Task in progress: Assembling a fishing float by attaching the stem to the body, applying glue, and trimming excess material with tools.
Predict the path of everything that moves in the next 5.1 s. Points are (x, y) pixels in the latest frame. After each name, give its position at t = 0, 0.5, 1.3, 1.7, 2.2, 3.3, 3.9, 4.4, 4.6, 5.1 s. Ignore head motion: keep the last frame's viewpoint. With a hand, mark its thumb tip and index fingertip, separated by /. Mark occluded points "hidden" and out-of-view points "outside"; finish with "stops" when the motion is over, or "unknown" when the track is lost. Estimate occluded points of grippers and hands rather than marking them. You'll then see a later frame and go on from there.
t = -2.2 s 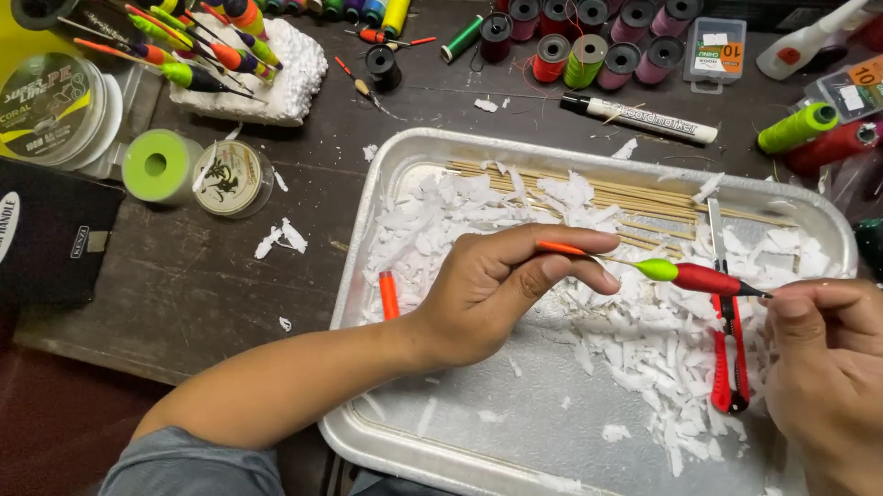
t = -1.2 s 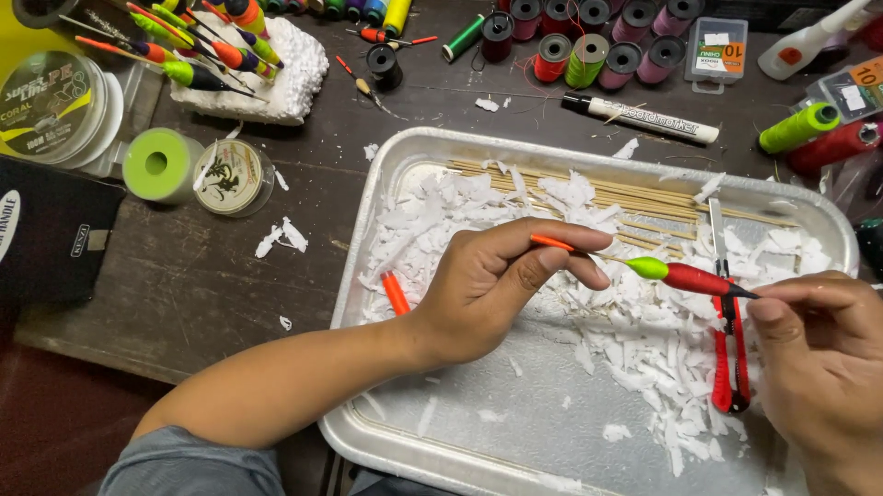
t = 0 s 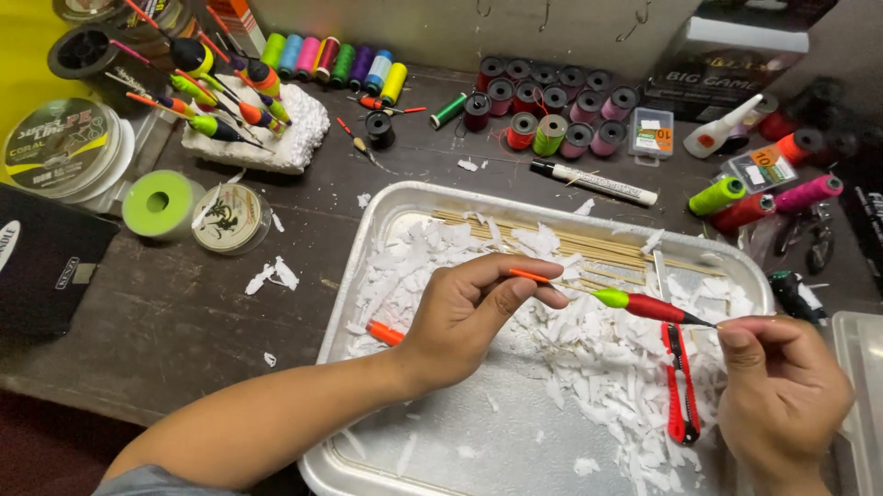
red, green and orange fishing float: (628, 300) (633, 300) (624, 305) (620, 309) (613, 303) stops
left hand: (531, 280)/(558, 270) (534, 284)/(543, 277) (523, 274)/(532, 271) (528, 281)/(535, 274) (523, 275)/(533, 269) (529, 279)/(540, 268) stops
right hand: (730, 321)/(737, 329) (741, 325)/(724, 338) (730, 323)/(711, 357) (721, 320)/(696, 364) (704, 335)/(692, 328) (709, 328)/(688, 376) (701, 331)/(672, 377) (702, 332)/(682, 360) (704, 334)/(676, 369) (698, 335)/(687, 351)

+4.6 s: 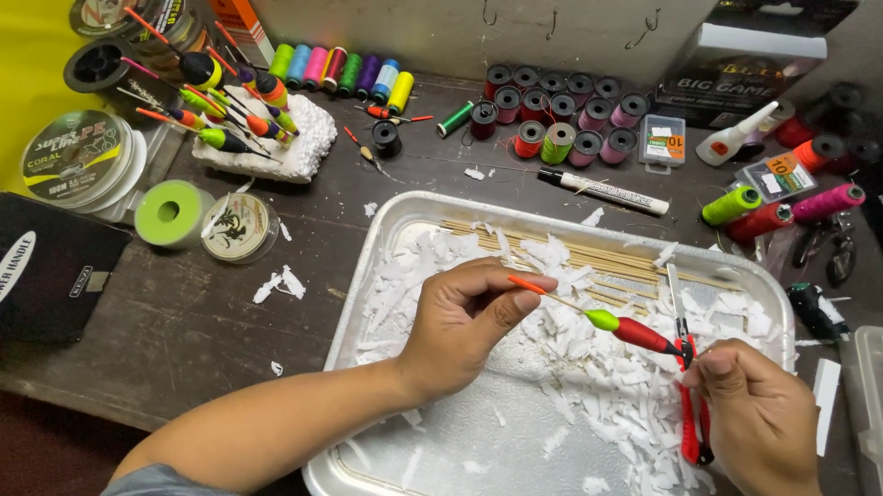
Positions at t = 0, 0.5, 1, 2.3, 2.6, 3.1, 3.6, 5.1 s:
right hand: (718, 349)/(688, 385) (712, 351)/(700, 366) (723, 347)/(698, 393) (691, 359)/(701, 353) (698, 351)/(700, 354) (712, 347)/(698, 367) (708, 348)/(682, 385) (695, 357)/(692, 360)

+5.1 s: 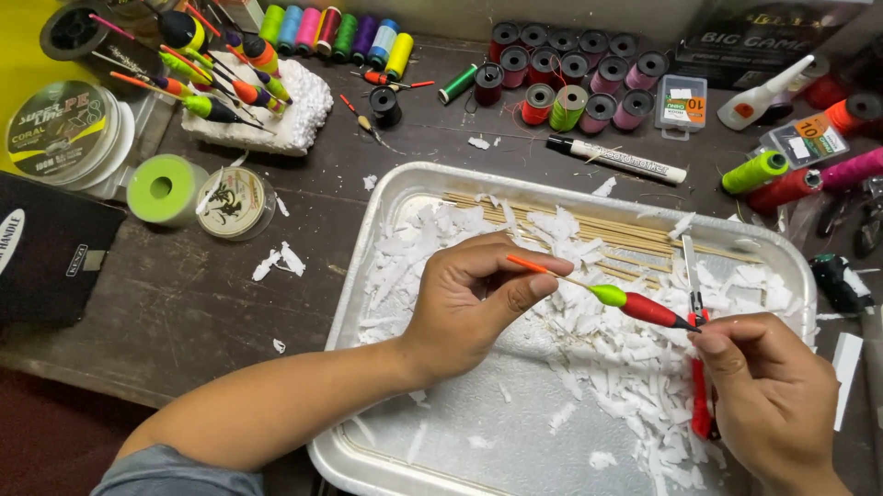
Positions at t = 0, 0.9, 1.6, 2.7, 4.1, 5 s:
red, green and orange fishing float: (625, 300) (632, 305) (631, 288) (639, 286) (629, 300) (634, 276)
left hand: (551, 281)/(563, 265) (548, 284)/(575, 267) (544, 264)/(567, 247) (542, 263)/(551, 253) (547, 271)/(561, 259) (538, 257)/(561, 234)
right hand: (709, 334)/(704, 336) (726, 325)/(700, 364) (714, 322)/(721, 322) (738, 313)/(718, 336) (729, 323)/(696, 345) (725, 312)/(735, 316)

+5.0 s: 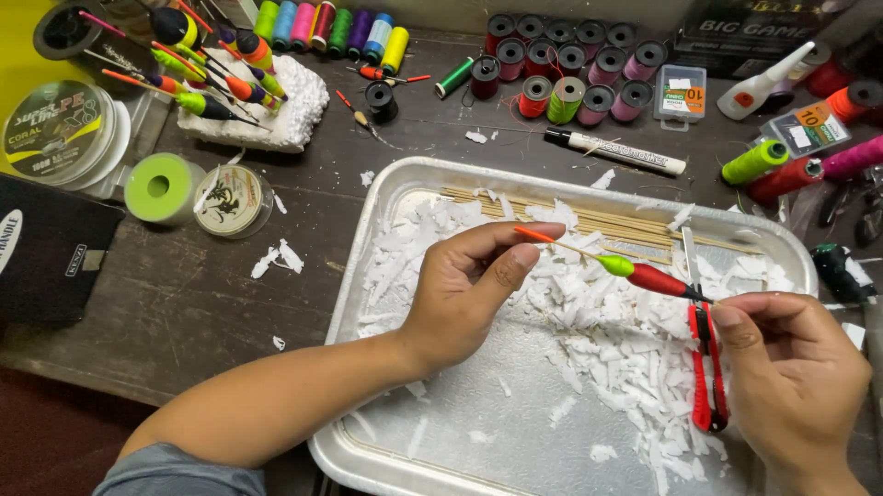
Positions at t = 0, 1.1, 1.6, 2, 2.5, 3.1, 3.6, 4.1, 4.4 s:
red, green and orange fishing float: (632, 270) (628, 280) (620, 279) (629, 280) (633, 280) (630, 285) (624, 289) (633, 281) (635, 282)
left hand: (533, 251)/(556, 228) (535, 255)/(558, 238) (533, 252)/(544, 243) (537, 259)/(557, 241) (537, 263)/(557, 247) (538, 262)/(557, 252) (538, 262)/(553, 250) stops
right hand: (724, 305)/(734, 309) (736, 307)/(720, 328) (712, 316)/(720, 315) (720, 310)/(723, 314) (731, 309)/(725, 320) (729, 307)/(712, 339) (729, 311)/(704, 345) (737, 312)/(724, 323) (738, 309)/(720, 332)

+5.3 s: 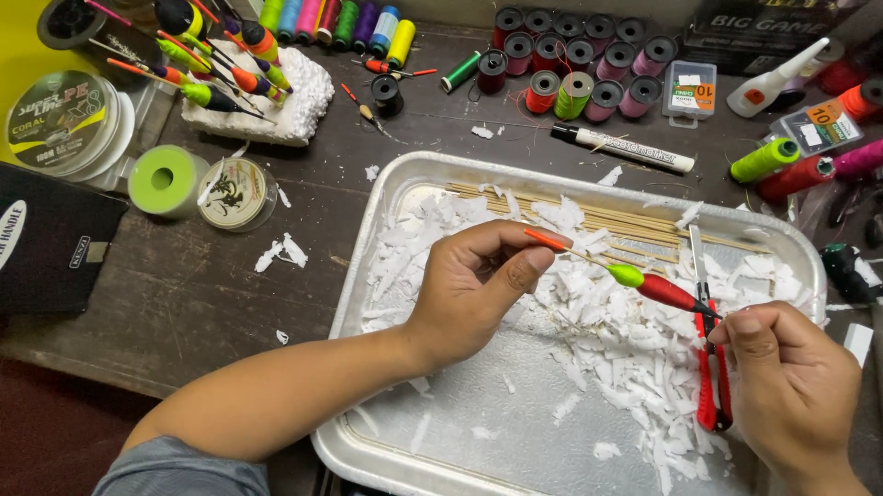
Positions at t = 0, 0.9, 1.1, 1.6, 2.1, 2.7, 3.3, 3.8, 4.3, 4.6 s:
red, green and orange fishing float: (642, 281) (610, 279) (590, 271) (565, 275) (568, 256) (589, 248) (602, 251) (605, 255) stops
left hand: (546, 255)/(559, 244) (531, 232)/(541, 228) (519, 216)/(528, 217) (510, 208)/(512, 221) (502, 202)/(508, 213) (511, 207)/(521, 205) (517, 212)/(527, 209) stops
right hand: (745, 309)/(721, 339) (751, 315)/(707, 322) (764, 320)/(709, 320) (861, 338)/(787, 313) (678, 360)/(684, 316) (690, 322)/(694, 318) (701, 321)/(701, 320) (708, 320)/(703, 326) (719, 314)/(700, 344) (707, 317)/(701, 314)

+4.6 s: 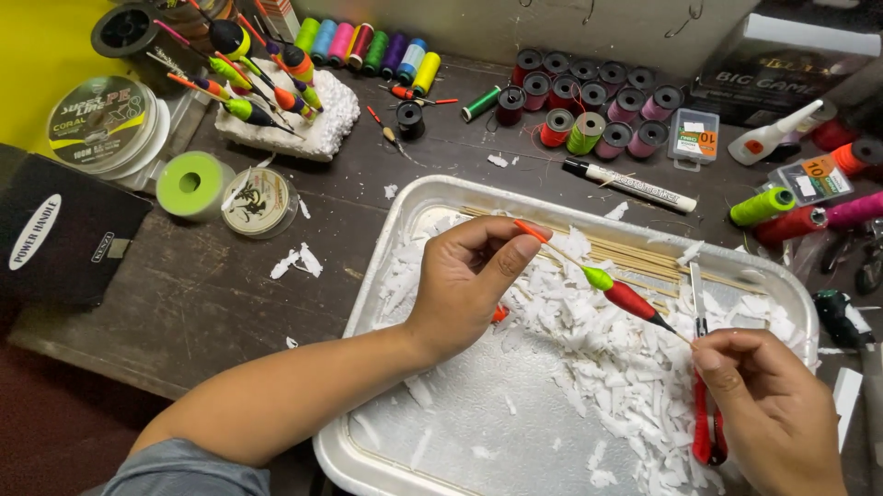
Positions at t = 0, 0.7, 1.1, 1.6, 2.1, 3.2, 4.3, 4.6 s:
red, green and orange fishing float: (610, 287) (615, 288) (613, 291) (613, 287) (618, 291) (619, 294) stops
slim orange thread spool: (499, 314) (493, 328) (491, 337) (494, 336) (495, 341) (515, 344) (527, 336) (533, 336)
right hand: (703, 351)/(697, 347) (711, 346)/(695, 364) (712, 344)/(691, 385) (704, 349)/(694, 356) (717, 347)/(702, 365) (720, 345)/(698, 375) (719, 349)/(701, 372) (722, 346)/(696, 382)

